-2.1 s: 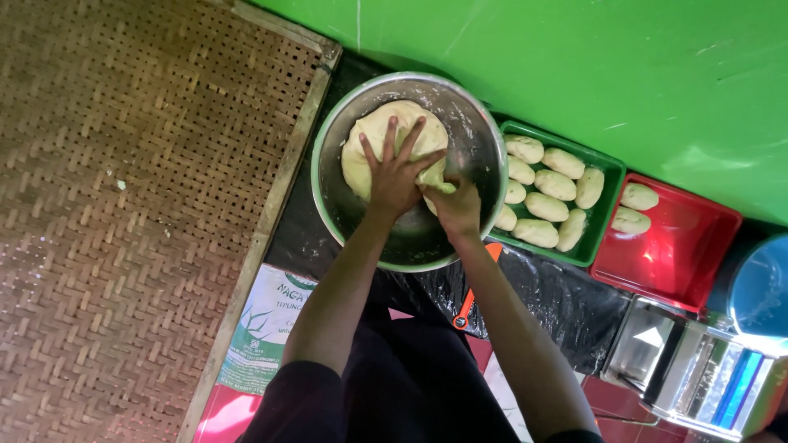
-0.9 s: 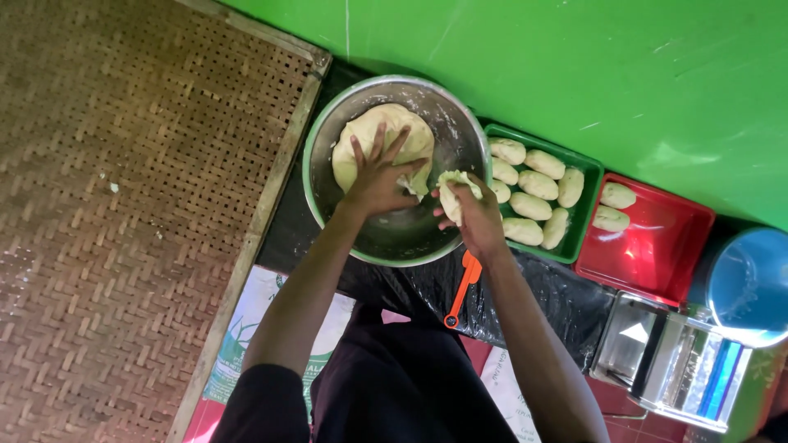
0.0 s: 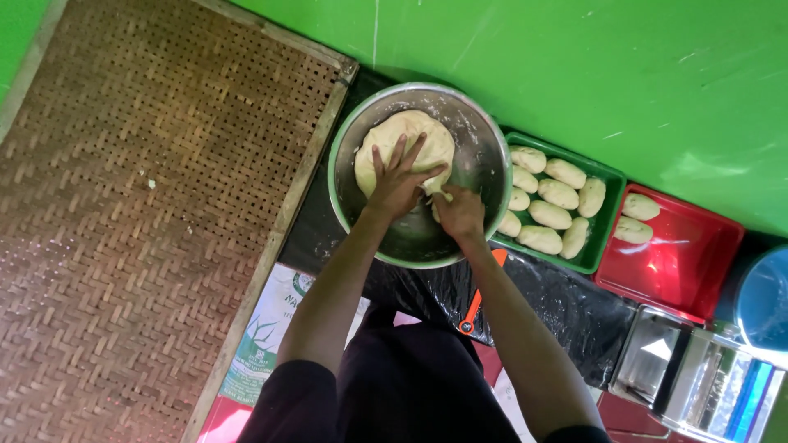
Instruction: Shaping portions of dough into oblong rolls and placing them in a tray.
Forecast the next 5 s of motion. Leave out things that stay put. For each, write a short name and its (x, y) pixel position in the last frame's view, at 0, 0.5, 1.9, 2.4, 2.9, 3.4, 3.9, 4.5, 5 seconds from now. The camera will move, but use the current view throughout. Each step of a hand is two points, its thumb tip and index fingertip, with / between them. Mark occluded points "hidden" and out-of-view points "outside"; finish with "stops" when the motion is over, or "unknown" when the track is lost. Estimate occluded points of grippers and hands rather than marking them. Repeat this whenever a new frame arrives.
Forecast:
small dough portion: (440, 203) (422, 211) (460, 188) (460, 197) (419, 196) (446, 200) (467, 196) (475, 190) (435, 195)
left hand: (418, 178)/(443, 161) (425, 188)/(449, 166) (450, 184)/(447, 151) (460, 197)/(456, 154) (384, 157)/(431, 172) (426, 180)/(438, 157) (448, 173)/(448, 128) (472, 184)/(483, 134) (416, 162)/(435, 169)
right hand: (436, 194)/(443, 189) (418, 200)/(421, 191) (458, 197)/(452, 177) (501, 184)/(487, 132) (486, 211)/(456, 164) (480, 218)/(460, 157) (491, 172)/(457, 161) (491, 174)/(469, 180) (523, 204)/(498, 136)

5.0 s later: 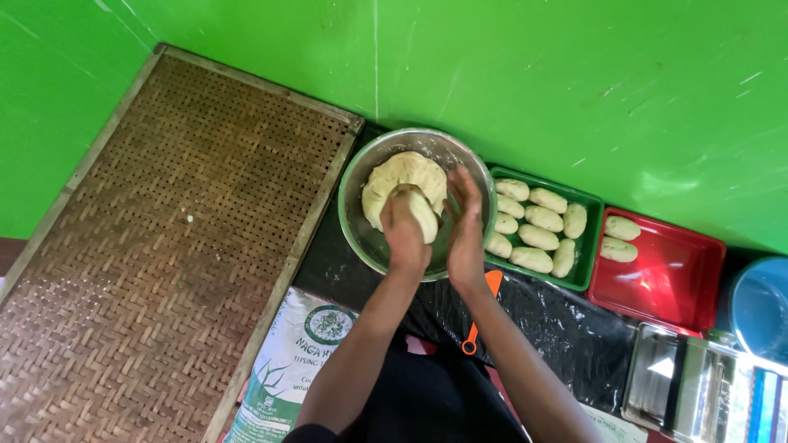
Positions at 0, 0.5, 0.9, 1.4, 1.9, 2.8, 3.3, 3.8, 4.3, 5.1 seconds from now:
small dough portion: (419, 215) (431, 219) (434, 217) (455, 217) (446, 213) (464, 200) (465, 215) (486, 224) (444, 215) (436, 218)
left hand: (402, 190)/(417, 194) (422, 196)/(435, 190) (429, 217)/(433, 182) (419, 196)/(432, 176) (440, 197)/(460, 186) (433, 171)/(433, 161) (436, 167)/(455, 153) (492, 210)/(507, 196) (420, 174)/(435, 208) (415, 182)/(432, 195)
right hand: (481, 207)/(463, 164) (462, 211)/(421, 167) (447, 204)/(432, 166) (460, 177)/(448, 205) (496, 172)/(469, 153) (451, 181)/(445, 188) (500, 169)/(467, 170) (562, 168)/(503, 163) (495, 188)/(479, 163) (428, 215)/(418, 188)

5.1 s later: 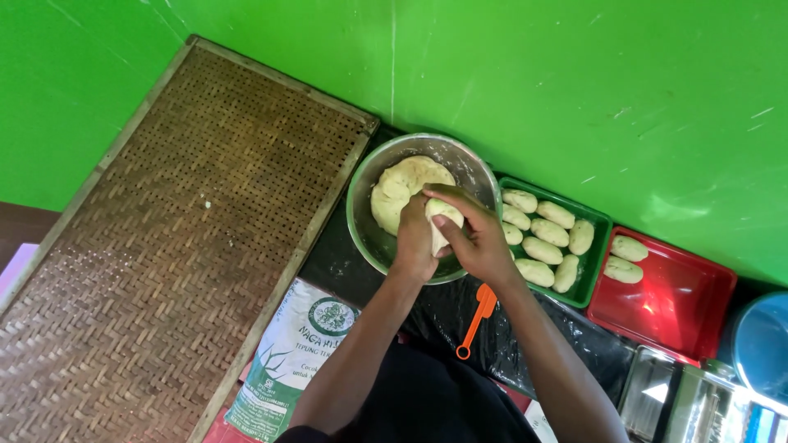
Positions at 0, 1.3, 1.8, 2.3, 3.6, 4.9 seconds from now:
small dough portion: (443, 223) (448, 211) (454, 214) (462, 214) (427, 227) (420, 227)
left hand: (425, 185)/(442, 199) (444, 181)/(447, 193) (439, 193)/(434, 179) (426, 170)/(434, 176) (403, 164)/(418, 152) (355, 150)/(400, 118)
right hand: (435, 219)/(427, 191) (471, 201)/(451, 160) (486, 216)/(449, 163) (471, 178)/(465, 213) (442, 218)/(432, 170) (456, 253)/(440, 176)

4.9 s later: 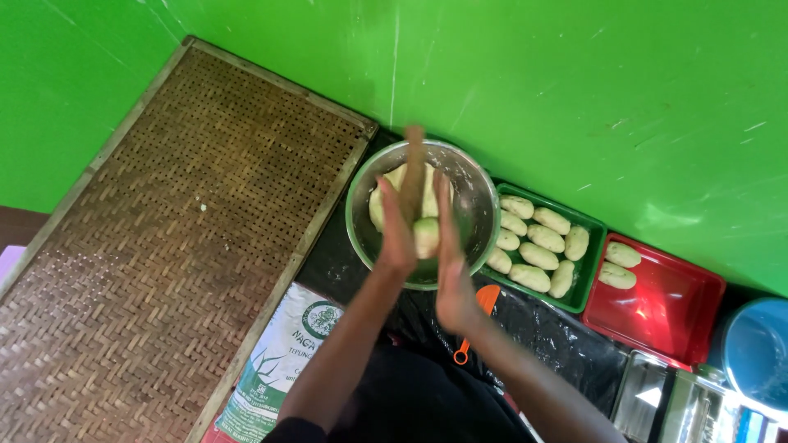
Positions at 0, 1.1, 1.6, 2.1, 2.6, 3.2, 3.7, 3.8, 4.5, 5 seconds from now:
small dough portion: (426, 236) (450, 224) (459, 215) (437, 216) (438, 207) (444, 213) (454, 217) stops
left hand: (363, 158)/(406, 126) (403, 223)/(443, 177) (425, 225)/(456, 174) (430, 198)/(446, 172) (457, 216)/(449, 181) (450, 219)/(455, 184) (451, 224)/(460, 201) (453, 223)/(460, 205) (441, 213)/(452, 185) (446, 215)/(449, 195)
right hand: (464, 263)/(447, 185) (514, 176)/(504, 106) (517, 166)/(511, 115) (492, 173)/(483, 119) (445, 239)/(466, 197) (444, 227)/(454, 207) (468, 225)/(471, 209) (468, 226)/(467, 211) (469, 230)/(468, 205) (479, 227)/(465, 195)

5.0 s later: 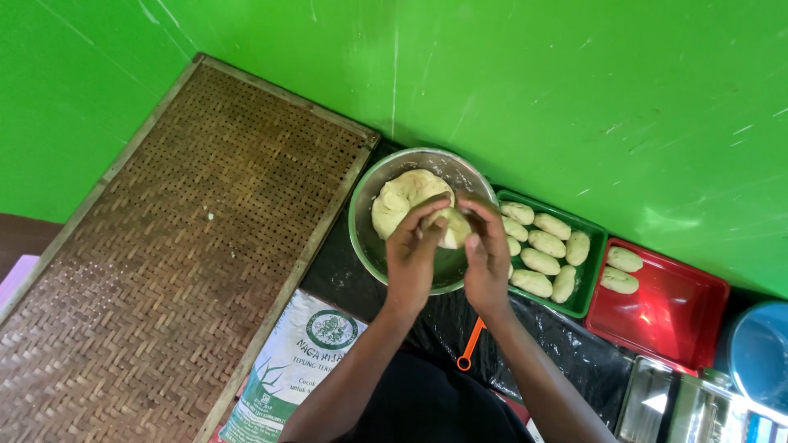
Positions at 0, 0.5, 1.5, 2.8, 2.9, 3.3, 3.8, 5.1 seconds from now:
small dough portion: (448, 228) (441, 242) (416, 233) (426, 225) (450, 221) (436, 228) (465, 228) (613, 302)
left hand: (443, 223)/(446, 203) (422, 202)/(446, 208) (370, 164)/(403, 130) (376, 186)/(420, 156) (407, 201)/(444, 168) (394, 184)/(435, 168) (457, 218)/(452, 218) (483, 317)/(486, 320)
right hand: (474, 234)/(461, 202) (450, 249)/(439, 196) (439, 259)/(418, 183) (475, 211)/(452, 149) (502, 187)/(480, 134) (477, 211)/(456, 163) (492, 255)/(506, 215) (602, 320)/(619, 293)

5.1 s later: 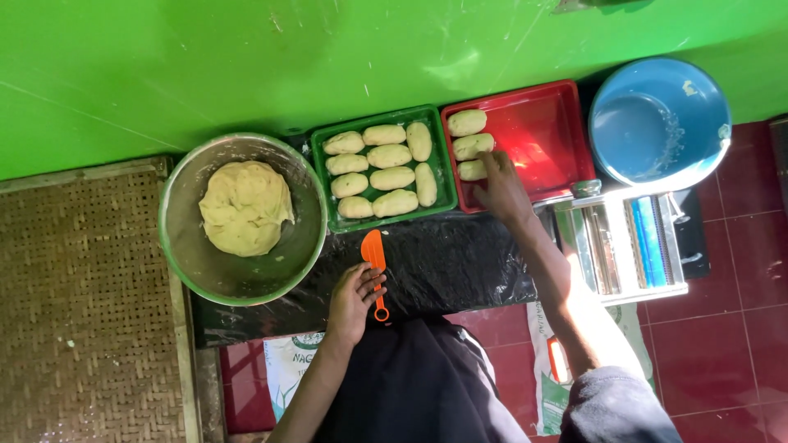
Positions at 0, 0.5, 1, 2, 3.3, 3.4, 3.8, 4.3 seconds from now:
large dough lump: (246, 207) (246, 207) (246, 207) (256, 211) (247, 216) (249, 214) (253, 212) (269, 210)
small dough portion: hidden hidden hidden hidden (263, 223) (270, 222) (280, 221) (291, 221)
left hand: (361, 268)/(370, 265) (365, 269)/(373, 268) (360, 271)/(372, 273) (267, 257)/(234, 229) (286, 228)/(268, 189) (283, 226)/(263, 187) (277, 219)/(261, 186) (296, 234)/(287, 193)
right hand: (479, 191)/(479, 157) (462, 190)/(467, 164) (392, 215)/(384, 202) (285, 218)/(303, 179) (267, 245)/(251, 198) (283, 241)/(248, 213) (299, 229)/(270, 215) (301, 229)/(286, 214)

